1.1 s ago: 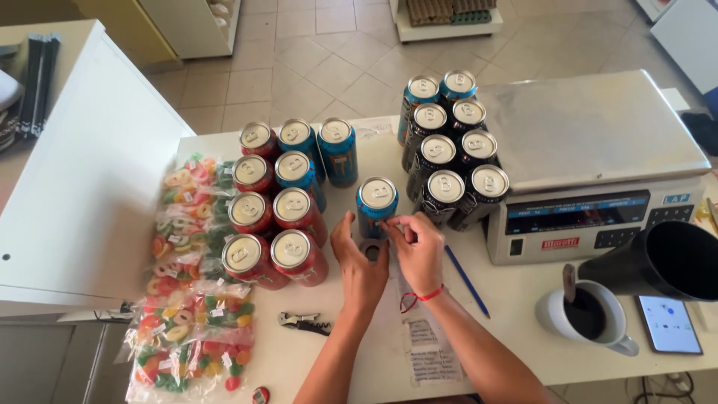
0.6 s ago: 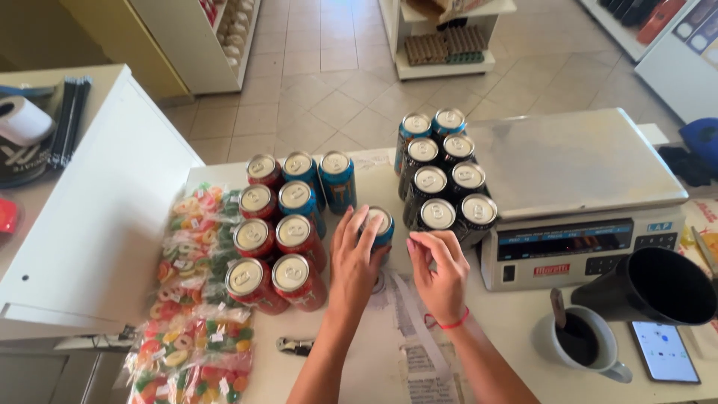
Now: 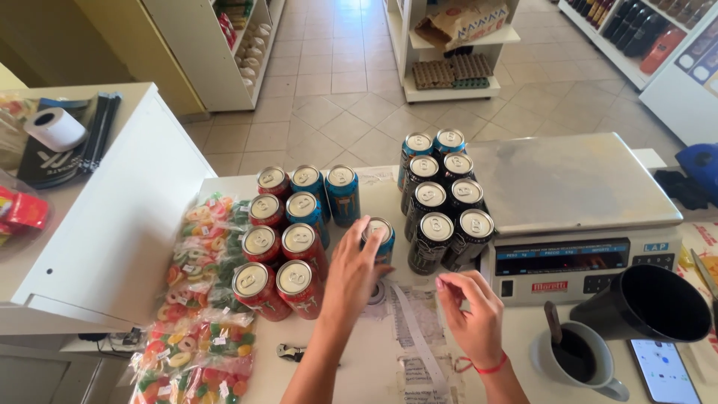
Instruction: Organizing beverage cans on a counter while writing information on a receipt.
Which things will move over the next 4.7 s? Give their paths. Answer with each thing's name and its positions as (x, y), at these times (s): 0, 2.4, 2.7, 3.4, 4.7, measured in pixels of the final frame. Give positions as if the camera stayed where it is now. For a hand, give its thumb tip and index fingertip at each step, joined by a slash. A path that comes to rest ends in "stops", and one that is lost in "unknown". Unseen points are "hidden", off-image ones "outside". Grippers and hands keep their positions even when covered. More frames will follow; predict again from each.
blue energy drink can: (377, 240) (342, 223) stops
blue energy drink can: (415, 151) (384, 171) (382, 205) (390, 226) (391, 234)
blue ballpoint pen: (461, 318) (461, 318) (461, 318) (461, 318) (477, 319)
left hand: (390, 270)/(381, 228) (398, 167)/(392, 153) (375, 205)/(404, 184) (383, 236)/(405, 204) (419, 326)/(419, 311)

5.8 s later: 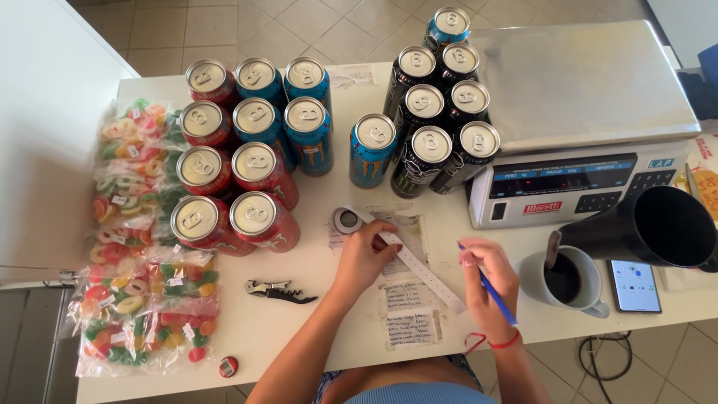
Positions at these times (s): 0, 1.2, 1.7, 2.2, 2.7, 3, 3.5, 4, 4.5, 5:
blue ballpoint pen: (489, 285) (441, 260) (441, 260) (442, 260) (443, 260) (442, 259) (442, 259) (444, 258) (450, 237) (447, 230)
left hand: (400, 247)/(397, 234) (395, 249)/(394, 224) (395, 250)/(394, 224) (395, 249)/(394, 224) (395, 249)/(395, 224) (395, 248)/(394, 225) (394, 248)/(393, 225) (395, 249)/(394, 224) (397, 247)/(395, 224) (398, 241)/(394, 216)
right hand: (468, 257)/(461, 258) (401, 257)/(408, 259) (401, 256)/(407, 259) (403, 255)/(408, 258) (404, 256)/(409, 259) (407, 253)/(410, 258) (408, 253)/(411, 257) (410, 250)/(415, 255) (437, 243)/(444, 250) (412, 252)/(411, 240)

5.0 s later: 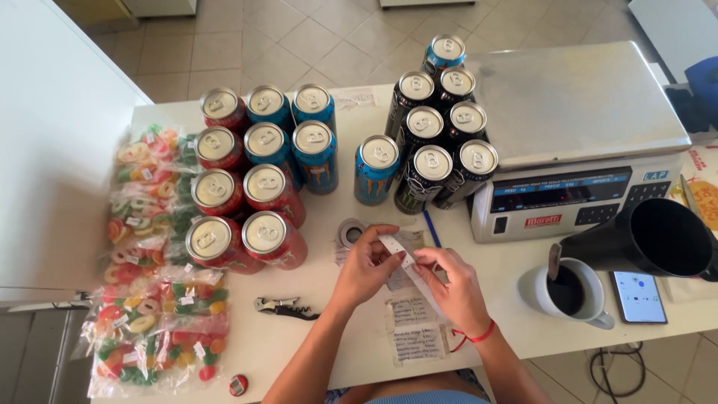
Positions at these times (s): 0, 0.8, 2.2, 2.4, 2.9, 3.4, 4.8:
blue energy drink can: (376, 169) (376, 169) (377, 166) (377, 167) (376, 166) (377, 165) (328, 197)
roll of white label tape with loose strip: (355, 235) (355, 234) (370, 241) (370, 241) (370, 241) (370, 241) (375, 233)
left hand: (401, 255)/(397, 230) (403, 253)/(397, 237) (386, 189)/(350, 147) (387, 193)/(348, 147) (386, 190)/(355, 153) (382, 185)/(356, 154) (349, 218)/(338, 195)
right hand: (415, 266)/(414, 254) (417, 266)/(416, 268) (390, 189)/(388, 186) (394, 189)/(395, 183) (382, 210)/(390, 178) (374, 222)/(385, 184) (395, 247)/(395, 238)

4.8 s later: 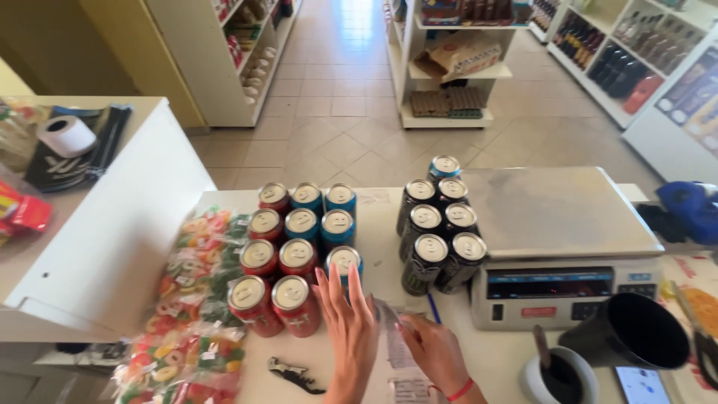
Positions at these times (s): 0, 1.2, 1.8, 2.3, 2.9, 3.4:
blue energy drink can: (444, 168) (444, 168) (423, 178) (384, 210) (383, 254) (382, 272)
roll of white label tape with loose strip: (381, 312) (375, 323) (366, 323) (371, 320) stops
left hand: (359, 291)/(351, 268) (433, 160)/(439, 156) (436, 177)/(424, 160) (372, 203)/(400, 193) (374, 234)/(402, 241) (380, 259)/(402, 257)
right hand: (399, 327)/(400, 319) (426, 339)/(427, 351) (427, 337)/(426, 352) (434, 342)/(439, 359) (437, 340)/(440, 355) (433, 349)/(436, 363)

